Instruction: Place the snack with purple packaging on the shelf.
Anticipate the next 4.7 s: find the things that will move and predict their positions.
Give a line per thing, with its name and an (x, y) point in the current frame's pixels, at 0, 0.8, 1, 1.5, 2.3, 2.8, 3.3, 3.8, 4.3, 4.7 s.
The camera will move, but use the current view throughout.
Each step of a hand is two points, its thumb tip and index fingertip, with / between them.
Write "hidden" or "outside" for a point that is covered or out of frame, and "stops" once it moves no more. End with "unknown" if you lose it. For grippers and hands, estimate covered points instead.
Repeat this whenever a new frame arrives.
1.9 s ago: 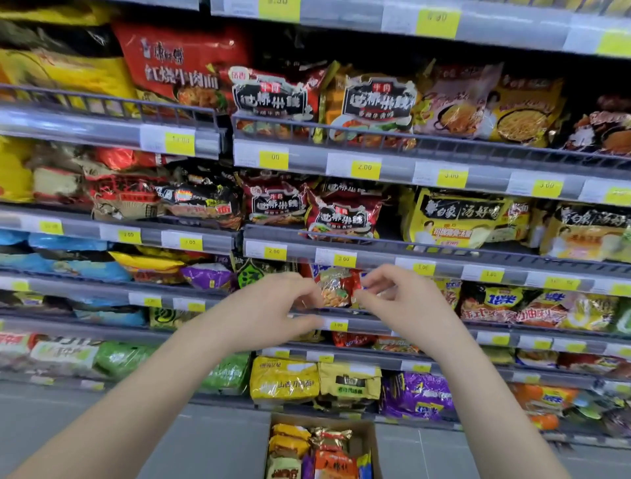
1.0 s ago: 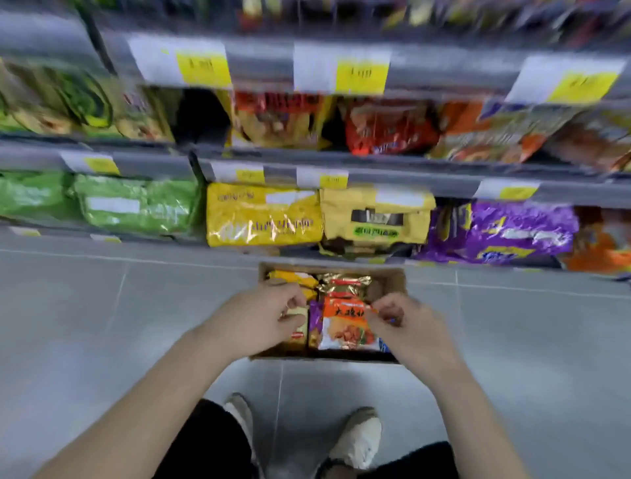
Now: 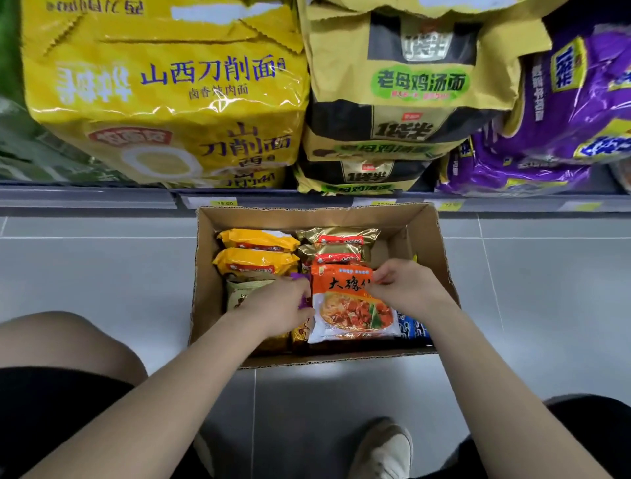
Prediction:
orange noodle packet: (349, 301) (359, 300) (357, 301) (294, 281) (277, 273) (270, 269) hidden hidden hidden hidden
orange noodle packet: hidden hidden hidden (357, 312) (334, 316) (360, 295) outside hidden hidden hidden
left hand: (314, 311)/(307, 297) (352, 294)/(342, 291) (349, 298)/(340, 294) (282, 278)/(282, 270) (262, 269)/(264, 258) (254, 268)/(253, 261) unknown
right hand: (364, 284)/(371, 279) (382, 286)/(388, 283) (385, 291)/(391, 287) (376, 299)/(389, 305) (327, 324)/(356, 310) (360, 295)/(366, 292) unknown

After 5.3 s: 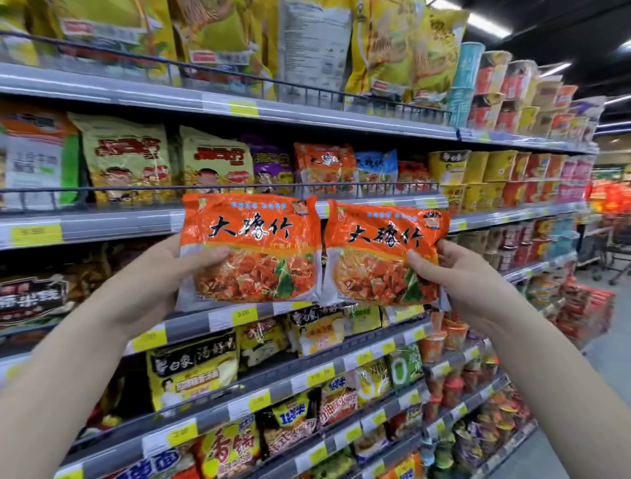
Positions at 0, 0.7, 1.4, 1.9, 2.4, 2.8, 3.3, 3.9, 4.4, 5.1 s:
orange noodle packet: (251, 251) (284, 195) (270, 190) (253, 181) (251, 176) (281, 170) (305, 161) (316, 168) (320, 170) (324, 159)
orange noodle packet: (384, 254) (390, 191) (372, 178) (349, 158) (336, 166) (348, 169) hidden hidden hidden hidden
left hand: (232, 248)/(238, 243) (303, 185)/(290, 181) (325, 172)/(288, 167) (292, 174)/(289, 175) (296, 167)/(283, 168) (318, 163)/(303, 162) (326, 154)/(315, 155) (344, 170)/(313, 155) (336, 174)/(318, 157) (339, 244)/(329, 240)
right hand: (401, 245)/(402, 234) (402, 180)/(406, 177) (386, 171)/(381, 167) (362, 153)/(357, 158) (345, 166)/(345, 161) (349, 174)/(351, 162) (362, 152)/(362, 154) (358, 176)/(364, 167) (368, 174)/(375, 169) (350, 216)/(351, 215)

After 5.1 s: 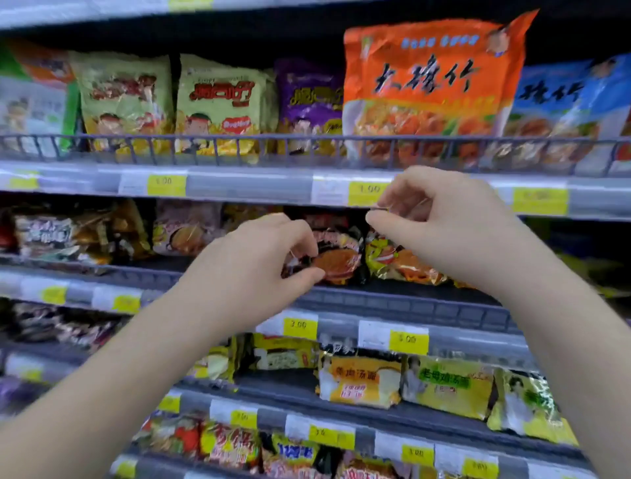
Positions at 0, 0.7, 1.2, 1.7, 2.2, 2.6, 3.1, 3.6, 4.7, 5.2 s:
left hand: (327, 266)/(317, 253) (81, 449)/(94, 422) outside outside outside outside outside outside outside outside
right hand: (369, 212)/(380, 210) (143, 381)/(160, 374) outside outside outside outside outside outside outside outside

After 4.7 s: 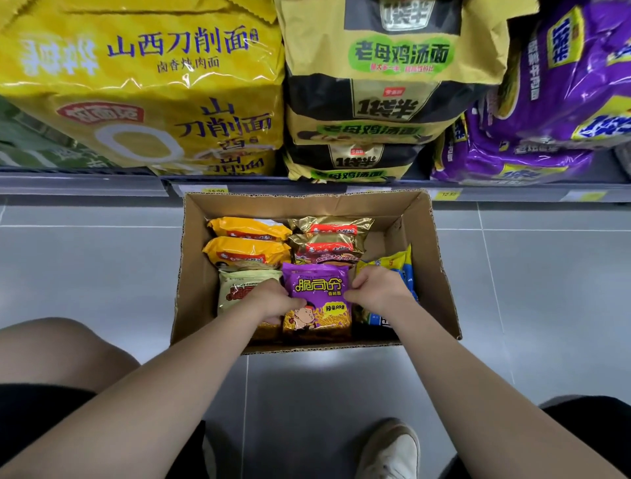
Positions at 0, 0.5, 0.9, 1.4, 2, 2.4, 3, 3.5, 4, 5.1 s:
purple snack packet: (317, 298) (320, 298) (279, 301) (252, 286) (256, 275) (239, 240) hidden hidden hidden hidden
purple snack packet: hidden hidden (330, 303) (320, 302) (323, 290) (358, 248) hidden hidden hidden hidden
left hand: (307, 303)/(294, 304) (315, 299)/(303, 299) (280, 289)/(270, 285) (242, 284)/(239, 277) (244, 271)/(242, 266) (213, 242)/(222, 234) unknown
right hand: (345, 293)/(354, 294) (352, 283)/(365, 286) (349, 294)/(364, 305) (316, 308)/(338, 289) (327, 292)/(333, 290) (376, 247)/(372, 245) unknown

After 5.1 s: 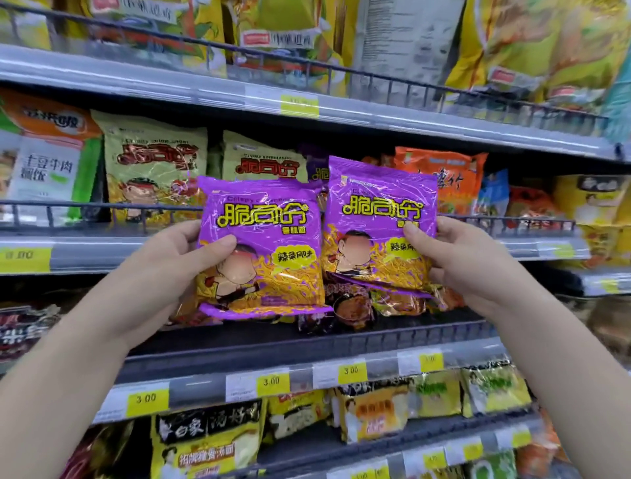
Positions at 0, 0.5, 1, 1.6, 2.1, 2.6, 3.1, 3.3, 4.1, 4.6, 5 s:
purple snack packet: (261, 248) (289, 223) (279, 208) (274, 207) (279, 210) (284, 208) (306, 192) (324, 181) (343, 175) (342, 179) (335, 184)
purple snack packet: (380, 226) (504, 188) (439, 169) (391, 175) (377, 181) (374, 177) (439, 157) (439, 157) hidden hidden hidden
left hand: (236, 243)/(249, 230) (286, 218)/(271, 215) (259, 201)/(263, 197) (258, 202)/(256, 195) (256, 209)/(255, 201) (262, 203)/(262, 195) (290, 186)/(288, 185) (308, 175)/(308, 176) (329, 180)/(308, 155) (330, 192)/(307, 161) (325, 194)/(300, 166)
right hand: (403, 226)/(395, 228) (388, 192)/(389, 196) (356, 167)/(368, 182) (367, 177)/(374, 174) (362, 183)/(368, 171) (366, 193)/(358, 168) (350, 174)/(345, 174) (360, 166)/(356, 174) (357, 172)/(380, 167) (358, 184)/(374, 179) (367, 189)/(369, 180)

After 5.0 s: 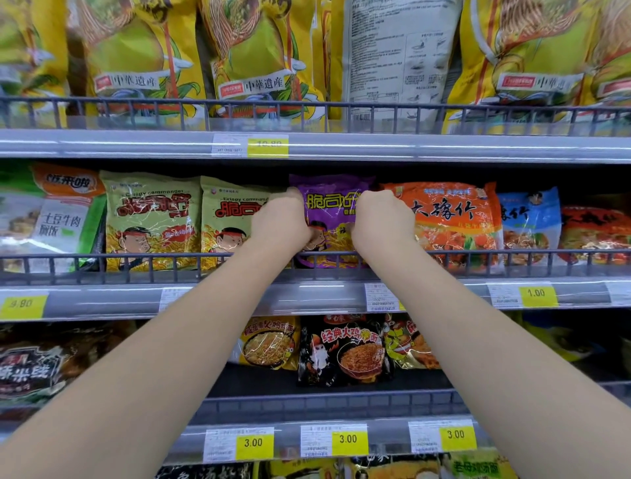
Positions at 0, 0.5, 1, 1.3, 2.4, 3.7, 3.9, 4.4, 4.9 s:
left hand: (320, 231)/(293, 203) (320, 234)/(288, 212) (313, 230)/(301, 240) (312, 226)/(297, 217) outside outside outside outside outside
right hand: (365, 224)/(367, 213) (368, 226)/(369, 214) (347, 223)/(354, 214) (347, 227)/(351, 221) (201, 460)/(213, 451) outside outside outside outside

